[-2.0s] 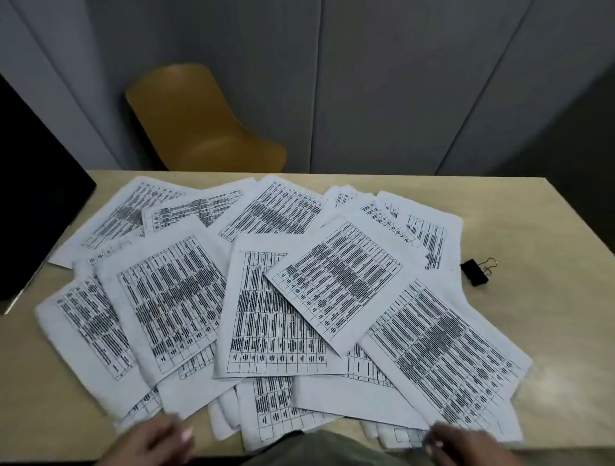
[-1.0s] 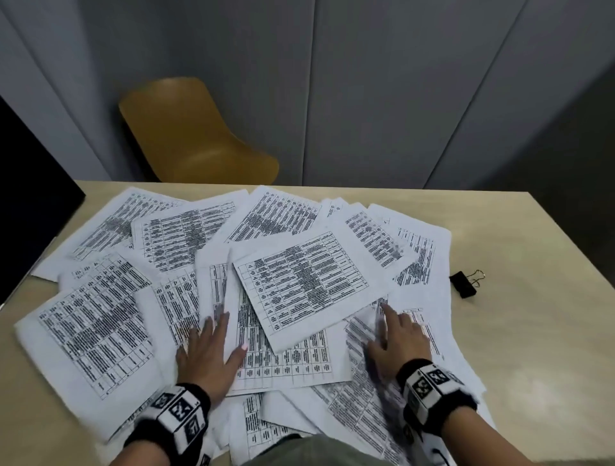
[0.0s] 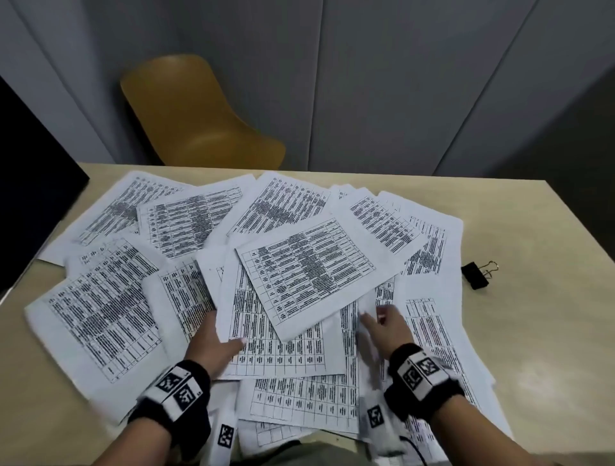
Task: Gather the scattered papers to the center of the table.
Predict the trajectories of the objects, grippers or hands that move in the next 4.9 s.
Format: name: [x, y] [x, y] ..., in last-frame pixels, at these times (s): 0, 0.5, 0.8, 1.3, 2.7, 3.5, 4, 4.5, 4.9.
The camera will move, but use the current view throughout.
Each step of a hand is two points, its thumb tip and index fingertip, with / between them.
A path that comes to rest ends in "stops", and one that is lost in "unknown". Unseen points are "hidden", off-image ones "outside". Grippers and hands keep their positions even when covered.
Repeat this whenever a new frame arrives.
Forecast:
printed paper sheet: [309, 270] [305, 269] [313, 276] [285, 337] [333, 322] [284, 351] [266, 337] [272, 333] [285, 333]
printed paper sheet: [312, 384] [310, 399] [310, 401] hidden hidden hidden hidden hidden hidden
printed paper sheet: [381, 224] [381, 224] [381, 224] [381, 224] [381, 224] [381, 224] [361, 228] [356, 243] [373, 267]
left hand: [244, 338]/[226, 312] [239, 345]/[230, 318] [241, 327]/[231, 318] [239, 343]/[230, 324] [204, 337]/[151, 315] [239, 340]/[228, 318] [215, 338]/[207, 326] [223, 333]/[219, 326] [240, 328]/[231, 322]
right hand: [360, 314]/[369, 313] [364, 263]/[385, 278] [383, 270]/[387, 271] [388, 283]/[408, 273] [385, 313]/[394, 313] [333, 320]/[345, 303] [367, 256]/[413, 265] [372, 304]/[381, 303] [380, 322]/[380, 327]

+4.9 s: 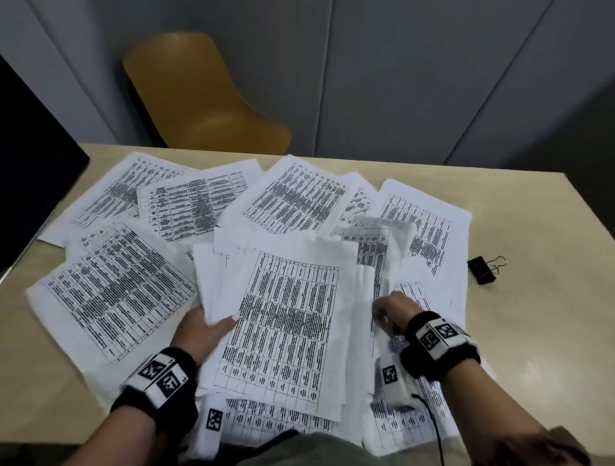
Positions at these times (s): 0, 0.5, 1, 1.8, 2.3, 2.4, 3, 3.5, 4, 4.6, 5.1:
printed paper sheet: [283, 322] [316, 331] [332, 334] [334, 321] [322, 299] [325, 294] [324, 297] [327, 296] [345, 306] [322, 294] [265, 318]
printed paper sheet: [293, 199] [330, 210] [332, 189] [319, 212] [301, 203] [296, 198] [278, 208] [284, 207] [298, 216] [287, 196] [191, 234]
printed paper sheet: [197, 204] [197, 204] [197, 204] [197, 204] [197, 204] [197, 204] [197, 204] [197, 204] [236, 215] [270, 210] [297, 206]
printed paper sheet: [115, 293] [115, 293] [115, 293] [115, 293] [115, 293] [111, 292] [149, 284] [180, 304] [208, 321] [210, 320] hidden
printed paper sheet: [373, 259] [388, 250] [399, 232] [406, 237] hidden hidden hidden hidden hidden hidden hidden
left hand: [237, 315]/[228, 309] [260, 314]/[256, 306] [266, 225]/[249, 216] [255, 306]/[263, 297] [243, 288]/[241, 272] [197, 288]/[184, 269] [136, 336]/[72, 305] [146, 349]/[138, 332] [179, 323]/[164, 317] [196, 304]/[186, 301] [202, 327]/[194, 309]
right hand: [380, 315]/[380, 320] [364, 323]/[373, 309] [381, 325]/[386, 311] [380, 335]/[387, 326] [352, 314]/[368, 311] [355, 311]/[372, 307] [351, 314]/[361, 315] [353, 308]/[367, 307] [375, 318]/[388, 317] [361, 306]/[368, 311] [325, 297]/[336, 291]

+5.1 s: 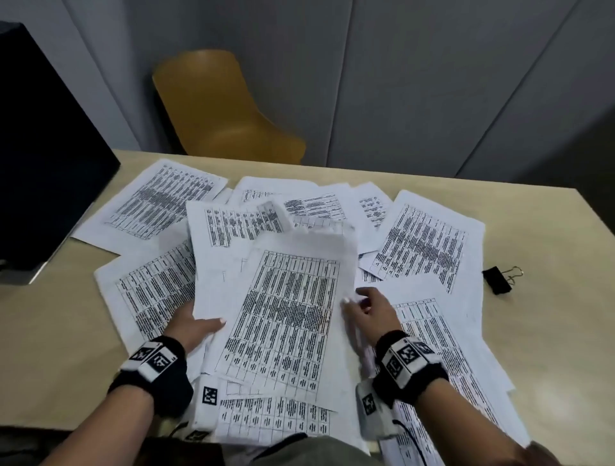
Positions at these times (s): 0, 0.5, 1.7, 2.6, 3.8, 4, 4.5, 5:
printed paper sheet: [283, 319] [266, 311] [276, 310] [274, 313] hidden hidden hidden hidden
printed paper sheet: [242, 226] [232, 215] [250, 207] [247, 210] [246, 218] [246, 218] [248, 210] [252, 194]
printed paper sheet: [317, 211] [317, 211] [376, 209] [397, 232] [290, 290] [288, 293] [288, 302] [299, 286]
printed paper sheet: [432, 341] [432, 341] [432, 341] [432, 341] [432, 341] [432, 341] [447, 336] [459, 340]
left hand: [224, 325]/[216, 307] [222, 314]/[215, 302] [229, 314]/[222, 299] [236, 314]/[231, 306] [243, 296]/[232, 302] [239, 313]/[231, 312] [232, 314]/[228, 308] [240, 305]/[239, 298]
right hand: [343, 300]/[354, 295] [349, 295]/[347, 290] [383, 259]/[386, 254] [414, 265]/[418, 258] [338, 308]/[339, 304] [340, 305]/[347, 295] [349, 316]/[370, 289] [396, 328]/[406, 315]

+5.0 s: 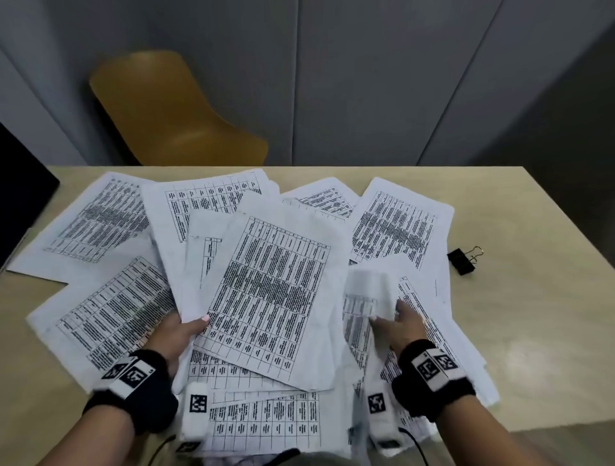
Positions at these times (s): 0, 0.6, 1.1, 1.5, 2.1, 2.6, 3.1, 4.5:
printed paper sheet: [209, 202] [246, 205] [227, 191] [207, 203] [210, 206] [213, 208] stops
printed paper sheet: [269, 293] [288, 314] [286, 295] [276, 297] [275, 297] [275, 297] [276, 298] [239, 293]
printed paper sheet: [399, 229] [399, 229] [399, 229] [405, 219] [392, 209] [399, 208] [403, 168] [333, 182]
printed paper sheet: [428, 322] [428, 322] [401, 346] [392, 332] [385, 321] [386, 329] [408, 285] [311, 315]
left hand: [209, 321]/[207, 313] [237, 328]/[230, 317] [231, 313]/[230, 313] [226, 317]/[225, 317] [226, 319]/[223, 317] [226, 318]/[223, 315] [225, 321]/[221, 316] [222, 317]/[218, 309]
right hand: [371, 321]/[380, 307] [331, 286]/[344, 288] [383, 295]/[408, 270] [423, 304]/[448, 285] [404, 277]/[414, 273] [404, 288]/[409, 284] [461, 241]/[451, 234] [367, 278]/[364, 272]

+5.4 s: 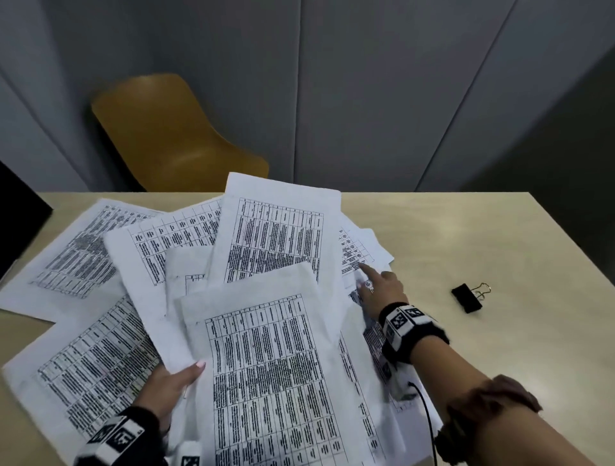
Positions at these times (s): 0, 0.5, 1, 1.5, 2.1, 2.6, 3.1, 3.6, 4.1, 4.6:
printed paper sheet: [171, 240] [165, 243] [175, 243] [195, 239] [199, 240] [204, 240] [203, 232] [225, 224] [258, 230] [274, 234]
printed paper sheet: [277, 240] [269, 239] [274, 248] [289, 256] [290, 260] [285, 258] [284, 236] [353, 215] [381, 215] [382, 224]
printed paper sheet: [94, 365] [94, 365] [94, 365] [94, 365] [94, 365] [94, 365] [94, 365] [94, 365] [94, 365] [134, 356]
printed paper sheet: [357, 252] [355, 263] [357, 266] [384, 286] [417, 294] [469, 187] [316, 321] [338, 321] [357, 318] [359, 317]
left hand: [213, 356]/[203, 356] [209, 353]/[204, 350] [206, 360]/[202, 350] [209, 362]/[209, 349] [211, 363]/[208, 353] [213, 362]/[209, 354] [214, 364]/[213, 352] [238, 366]/[246, 356] [271, 347]/[257, 334] [161, 338]/[124, 319]
right hand: [361, 283]/[362, 265] [376, 299]/[378, 293] [364, 306]/[385, 303] [386, 323]/[407, 337] [460, 325]/[462, 325] [501, 245]/[504, 243] [369, 345]/[364, 339] [380, 339]/[389, 323] [376, 351]/[387, 352] [388, 353]/[398, 362]

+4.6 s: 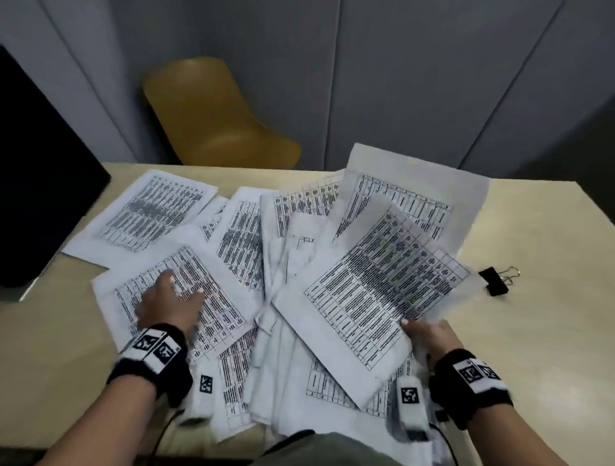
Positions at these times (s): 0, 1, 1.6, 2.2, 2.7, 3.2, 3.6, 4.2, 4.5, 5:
printed paper sheet: [144, 216] [144, 216] [144, 216] [144, 216] [144, 216] [144, 216] [144, 216] [156, 219] [140, 267] [213, 264]
printed paper sheet: [408, 200] [414, 203] [408, 204] [408, 217] [427, 217] [418, 221] [406, 216] [409, 204] [410, 207] [416, 194]
printed paper sheet: [178, 298] [174, 291] [182, 293] [182, 293] [182, 293] [182, 293] [182, 293] [193, 319] [203, 360] [218, 379]
printed paper sheet: [380, 288] [383, 288] [380, 292] [379, 296] [402, 291] [425, 276] [438, 286] [437, 288] [439, 286] [446, 285]
bunch of printed sheets: [240, 259] [236, 296] [251, 290] [229, 259] [275, 251] [329, 310] [328, 319] [325, 323] [326, 327] [331, 328]
left hand: [198, 290]/[169, 271] [252, 310]/[222, 278] [261, 298]/[250, 288] [187, 255]/[187, 241] [220, 219]/[223, 207] [284, 281]/[279, 282] [295, 295]/[291, 286] [214, 288]/[183, 267] [237, 290]/[212, 262] [246, 296]/[223, 267]
right hand: [405, 324]/[415, 331] [400, 324]/[413, 323] [391, 323]/[409, 319] [400, 325]/[428, 323] [391, 328]/[397, 322] [392, 301]/[405, 316] [385, 308]/[409, 322] [396, 329]/[410, 323] [393, 329]/[406, 326] [400, 328]/[421, 328]

